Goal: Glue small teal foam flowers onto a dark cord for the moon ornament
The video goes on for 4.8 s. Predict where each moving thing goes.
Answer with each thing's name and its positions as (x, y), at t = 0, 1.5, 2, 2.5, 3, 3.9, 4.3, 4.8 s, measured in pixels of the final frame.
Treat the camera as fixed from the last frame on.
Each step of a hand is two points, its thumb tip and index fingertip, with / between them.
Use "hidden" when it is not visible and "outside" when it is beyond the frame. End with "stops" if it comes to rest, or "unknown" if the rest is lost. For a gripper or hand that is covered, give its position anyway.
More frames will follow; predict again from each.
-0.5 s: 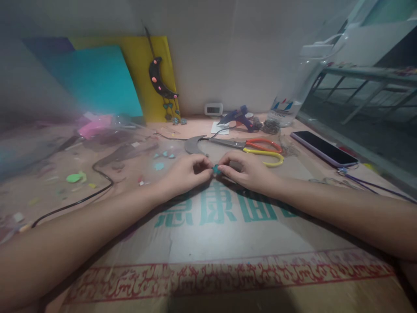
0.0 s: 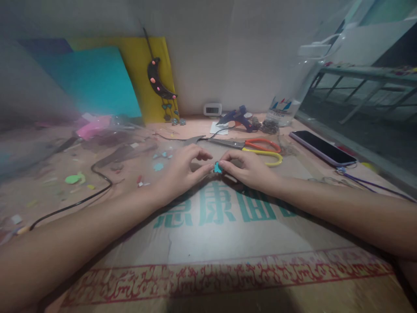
small teal foam flower: (217, 168) (215, 167) (214, 164) (215, 166) (215, 165) (210, 160) (209, 158) (213, 160)
left hand: (213, 166)/(210, 161) (212, 169)/(208, 175) (211, 166)/(207, 173) (211, 170)/(207, 175) (212, 167)/(207, 174) (210, 163)/(203, 170) stops
right hand: (219, 162)/(222, 170) (218, 165)/(218, 172) (218, 168)/(225, 164) (217, 168)/(222, 169) (220, 162)/(221, 167) (227, 157)/(227, 162) (225, 155)/(230, 165) (215, 170)/(213, 166)

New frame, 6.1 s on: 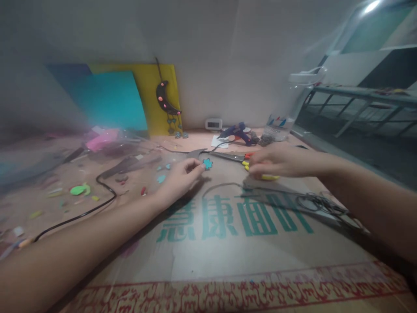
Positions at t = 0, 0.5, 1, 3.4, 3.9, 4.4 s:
small teal foam flower: (208, 163) (211, 167) (212, 168) (210, 172) stops
dark blue hot glue gun: (236, 131) (236, 131) (236, 128) (242, 173) stops
right hand: (249, 173)/(255, 181) (247, 145)/(245, 141) (238, 138)/(240, 135) (240, 178)/(244, 166) (237, 179)/(244, 169) (239, 177)/(246, 171)

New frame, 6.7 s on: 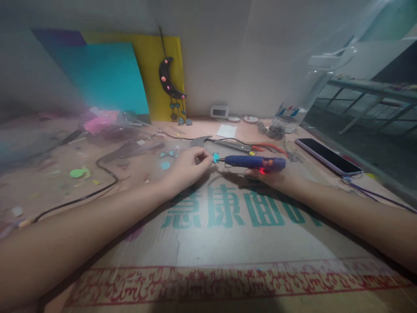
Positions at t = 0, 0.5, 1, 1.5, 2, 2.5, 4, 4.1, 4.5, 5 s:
small teal foam flower: (216, 157) (216, 157) (215, 158) (217, 159) (217, 160) (218, 160) (219, 158) (218, 158) (212, 148) (215, 153)
dark blue hot glue gun: (255, 163) (255, 162) (255, 161) (255, 161) (256, 162) (257, 163) hidden (247, 119) stops
thin dark twine cord: (228, 174) (228, 174) (228, 174) (228, 174) (228, 174) (228, 174) (228, 174) (228, 174) (228, 174) (218, 180)
left hand: (212, 159)/(210, 166) (211, 158)/(210, 166) (212, 158)/(210, 166) (212, 160)/(210, 167) (213, 160)/(211, 167) (213, 160)/(210, 167) (214, 158)/(212, 165) (214, 159)/(212, 165) (207, 150)/(207, 157) (209, 154)/(209, 161)

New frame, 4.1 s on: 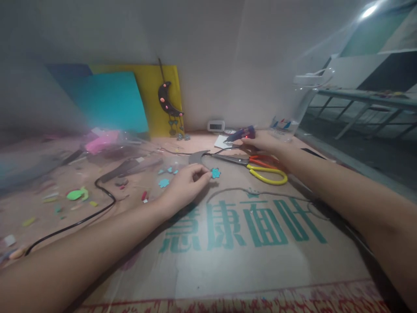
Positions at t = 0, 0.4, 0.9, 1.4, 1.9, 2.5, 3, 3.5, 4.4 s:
small teal foam flower: (216, 173) (209, 164) (212, 168) (215, 173) (217, 177) (219, 176) (219, 175) (220, 178) (217, 174)
thin dark twine cord: (227, 189) (227, 189) (216, 196) (226, 179) (227, 177) (227, 178) (226, 176) hidden hidden
left hand: (212, 174)/(210, 181) (204, 166)/(205, 172) (206, 170)/(207, 177) (211, 174)/(209, 181) (211, 177)/(210, 184) stops
right hand: (240, 140)/(244, 142) (247, 140)/(252, 143) (220, 191)/(221, 195) (231, 175)/(228, 177) (231, 175)/(230, 178) (224, 183)/(226, 184) (222, 187)/(229, 179) (222, 180)/(222, 184) (224, 186)/(220, 171)

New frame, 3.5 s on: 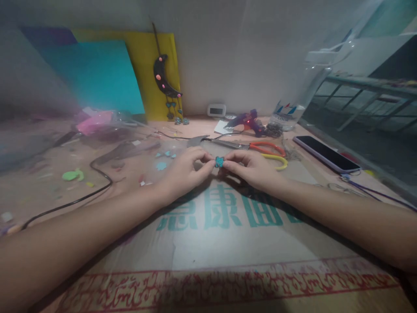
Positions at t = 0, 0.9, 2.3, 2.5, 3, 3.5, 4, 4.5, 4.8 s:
small teal foam flower: (219, 162) (217, 158) (219, 158) (219, 159) (216, 157) (218, 162) (212, 152) (217, 156) (218, 159)
right hand: (221, 163)/(221, 168) (222, 170)/(219, 155) (221, 159)/(223, 165) (221, 160)/(223, 166) (223, 163)/(224, 166) (223, 160)/(222, 163) (221, 172)/(221, 179) (228, 156)/(225, 159) (228, 158)/(228, 160)

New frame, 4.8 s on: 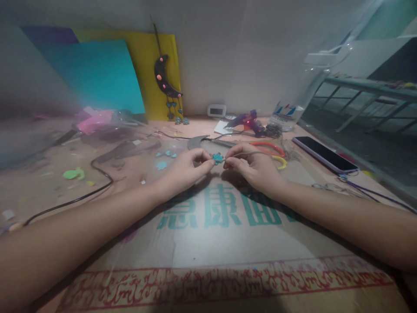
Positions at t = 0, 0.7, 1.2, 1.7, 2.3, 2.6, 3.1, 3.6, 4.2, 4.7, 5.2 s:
small teal foam flower: (218, 158) (220, 164) (220, 162) (219, 161) (218, 164) (219, 164) (219, 164) (218, 163) (219, 163) (218, 160) (217, 182)
thin dark twine cord: (227, 156) (235, 158) (231, 155) (230, 156) (230, 158) (231, 158) (231, 158) (230, 158) (230, 157) (230, 155) (224, 164)
left hand: (214, 162)/(211, 168) (216, 167)/(213, 173) (216, 166)/(213, 172) (216, 165)/(212, 171) (217, 168)/(213, 173) (217, 169)/(215, 172) (219, 168)/(214, 171) (218, 169)/(213, 172) (218, 167)/(213, 171) (218, 164)/(213, 169) (213, 171)/(234, 152)
right hand: (228, 158)/(228, 160) (225, 162)/(229, 162) (224, 159)/(223, 161) (222, 163)/(220, 162) (222, 162)/(220, 165) (222, 161)/(221, 166) (223, 162)/(222, 167) (219, 168)/(219, 166) (223, 161)/(222, 169) (222, 163)/(221, 169) (221, 180)/(224, 186)

